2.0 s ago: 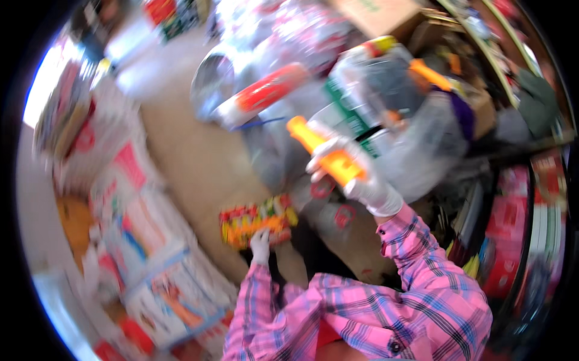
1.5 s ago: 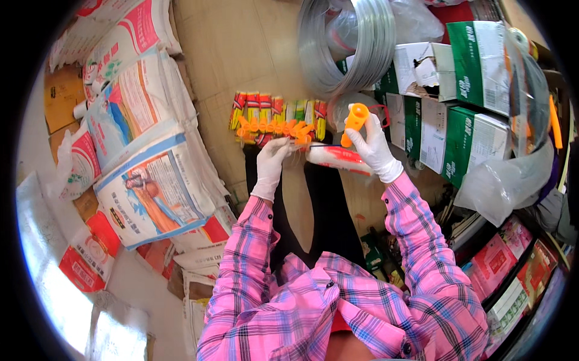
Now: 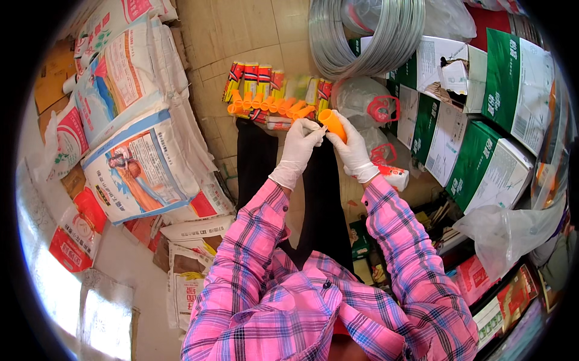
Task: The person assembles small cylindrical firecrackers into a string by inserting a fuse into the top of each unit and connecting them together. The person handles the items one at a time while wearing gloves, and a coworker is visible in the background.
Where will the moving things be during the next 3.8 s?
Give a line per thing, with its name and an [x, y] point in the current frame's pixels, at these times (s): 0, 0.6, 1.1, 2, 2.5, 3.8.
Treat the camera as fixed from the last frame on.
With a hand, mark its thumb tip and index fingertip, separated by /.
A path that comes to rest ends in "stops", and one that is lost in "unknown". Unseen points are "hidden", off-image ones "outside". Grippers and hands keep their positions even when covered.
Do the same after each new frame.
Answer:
paint roller with orange handle and red-white sleeve: [336, 126] [330, 129] [324, 131] [332, 135] [332, 136] [291, 122]
strung bunch of orange-handled paint rollers: [276, 99] [273, 99] [270, 99] [270, 101] [282, 100] [295, 98]
white cord: [322, 132] hidden hidden [305, 132] hidden hidden
left hand: [323, 129]/[315, 128] [326, 134]/[314, 118] [328, 143]/[323, 125] [334, 147]/[336, 132] [339, 145]/[341, 141] [296, 121]/[294, 114]
right hand: [328, 134]/[336, 112] [326, 139]/[329, 115] [336, 139]/[334, 125] [340, 152]/[341, 145] [328, 175]/[328, 175] [317, 149]/[317, 146]

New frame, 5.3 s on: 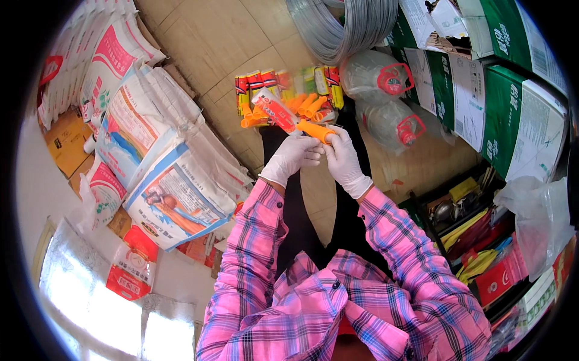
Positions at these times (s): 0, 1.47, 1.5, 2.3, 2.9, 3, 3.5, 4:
paint roller with orange handle and red-white sleeve: [309, 129] [303, 141] [303, 142] [326, 160] [309, 142] [308, 136] [324, 122] [338, 129]
white cord: hidden [315, 133] [315, 133] [307, 146] [309, 165] [313, 165] [305, 164] [319, 177]
left hand: [317, 138]/[318, 142] [312, 167]/[311, 167] [314, 169]/[313, 168] [297, 170]/[297, 172] [292, 178]/[290, 181] [295, 177]/[295, 183] [284, 163]/[287, 171] [293, 174]/[293, 179]
right hand: [327, 146]/[328, 137] [302, 148]/[302, 153] [299, 148]/[301, 153] [330, 157]/[323, 150] [314, 137]/[313, 134] [314, 129]/[314, 126] [313, 132]/[306, 135] [327, 136]/[319, 139]

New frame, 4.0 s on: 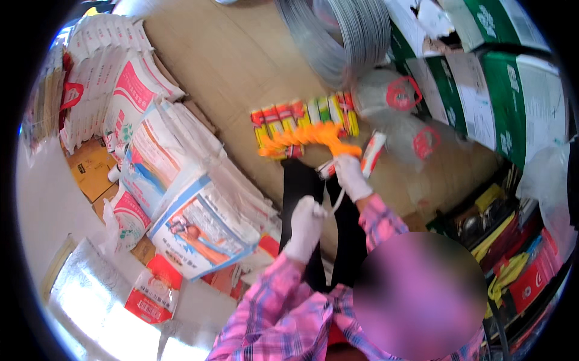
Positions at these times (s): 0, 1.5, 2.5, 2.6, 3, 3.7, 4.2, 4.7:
paint roller with orange handle and red-white sleeve: [350, 151] [340, 175] [352, 165] [356, 172] [328, 156] [319, 169] [315, 175] [331, 168]
strung bunch of orange-handled paint rollers: [303, 128] [299, 142] [301, 139] [303, 141] [301, 133] [283, 131] [283, 124] [287, 123]
white cord: [337, 200] [342, 192] [333, 192] [337, 197] [317, 181] [321, 195] hidden hidden
left hand: [310, 199]/[311, 204] [314, 162]/[340, 177] [252, 140]/[252, 142] [247, 135]/[246, 137] [287, 132]/[300, 134] [277, 130]/[299, 139] [307, 131]/[311, 133] [332, 162]/[337, 164]
right hand: [340, 160]/[333, 163] [346, 206]/[339, 209] [373, 168]/[379, 183] [382, 176]/[386, 191] [333, 173]/[338, 185] [337, 189]/[341, 201] [325, 197]/[325, 202] [315, 193]/[318, 196]

